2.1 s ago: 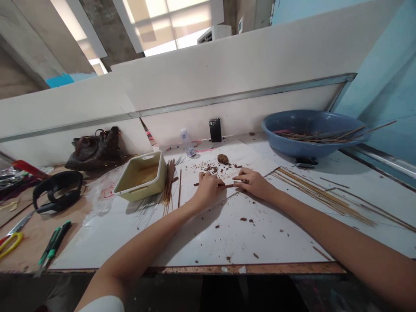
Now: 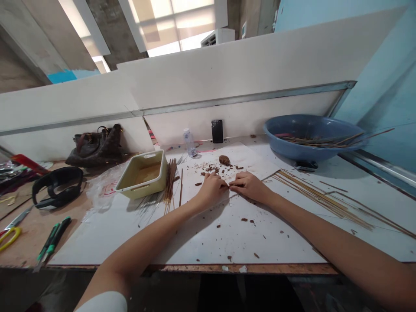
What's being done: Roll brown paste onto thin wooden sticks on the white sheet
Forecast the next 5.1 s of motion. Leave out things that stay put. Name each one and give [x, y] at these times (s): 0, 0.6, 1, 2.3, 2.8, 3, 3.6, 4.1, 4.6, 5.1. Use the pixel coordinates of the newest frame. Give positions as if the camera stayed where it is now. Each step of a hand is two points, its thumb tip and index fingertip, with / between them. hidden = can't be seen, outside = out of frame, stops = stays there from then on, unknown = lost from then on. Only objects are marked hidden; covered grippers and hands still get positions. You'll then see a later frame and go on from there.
right hand: [230, 186]/[228, 188] [230, 186]/[229, 188] [230, 186]/[231, 189] [226, 197]/[224, 181] [227, 200]/[224, 183] [223, 197]/[225, 179] [224, 195]/[224, 177] [226, 192]/[224, 180] [227, 199]/[226, 183] [227, 201]/[227, 184]

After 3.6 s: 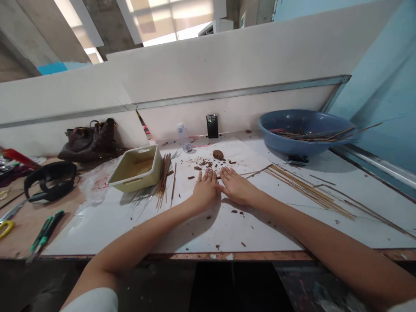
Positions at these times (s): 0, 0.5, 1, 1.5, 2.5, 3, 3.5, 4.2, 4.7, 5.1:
left hand: [216, 188]/[216, 175] [225, 195]/[226, 177] [225, 196]/[223, 179] [223, 196]/[220, 180] [220, 190]/[217, 175] [220, 189]/[218, 173] [219, 188]/[216, 174] [218, 193]/[217, 179] [215, 175]/[215, 173] [218, 183]/[216, 182]
right hand: [216, 189]/[217, 172] [218, 186]/[217, 175] [218, 193]/[219, 178] [219, 195]/[220, 179] [219, 189]/[220, 175] [219, 187]/[217, 173] [217, 186]/[219, 174] [221, 195]/[220, 179] [231, 179]/[228, 179] [232, 177]/[228, 179]

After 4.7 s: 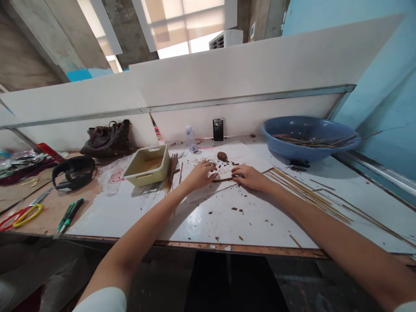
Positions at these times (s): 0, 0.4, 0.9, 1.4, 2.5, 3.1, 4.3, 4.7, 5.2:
brown paste-coated stick: [224, 179] [225, 178] [224, 179] [227, 176] [225, 176] [225, 176] [232, 174] stops
left hand: [217, 174]/[218, 172] [220, 181]/[219, 181] [221, 181]/[222, 182] [218, 177]/[219, 173] [153, 156]/[151, 155] [199, 151]/[201, 149] [230, 176]/[232, 177] stops
right hand: [233, 178]/[230, 179] [233, 177]/[230, 178] [229, 181]/[226, 180] [241, 173]/[235, 166] [245, 175]/[238, 162] [243, 174]/[237, 167] [237, 176]/[232, 170] [235, 177]/[230, 177] [237, 177]/[233, 177]

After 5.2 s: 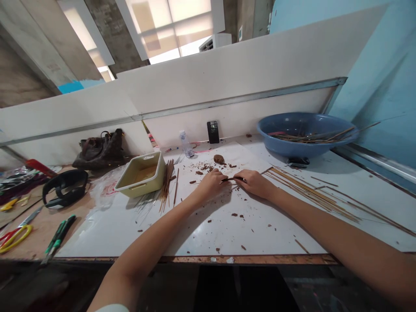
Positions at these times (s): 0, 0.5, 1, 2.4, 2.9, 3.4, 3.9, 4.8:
left hand: [230, 183]/[229, 182] [231, 181]/[230, 183] [231, 181]/[230, 181] [223, 176]/[225, 172] [222, 176]/[223, 176] [221, 175]/[222, 172] [220, 176]/[220, 176] [226, 180]/[226, 179]
right hand: [235, 180]/[232, 181] [235, 181]/[230, 181] [235, 179]/[231, 181] [241, 175]/[236, 175] [243, 173]/[238, 175] [244, 172]/[239, 173] [245, 171]/[240, 173] [234, 179]/[230, 176]

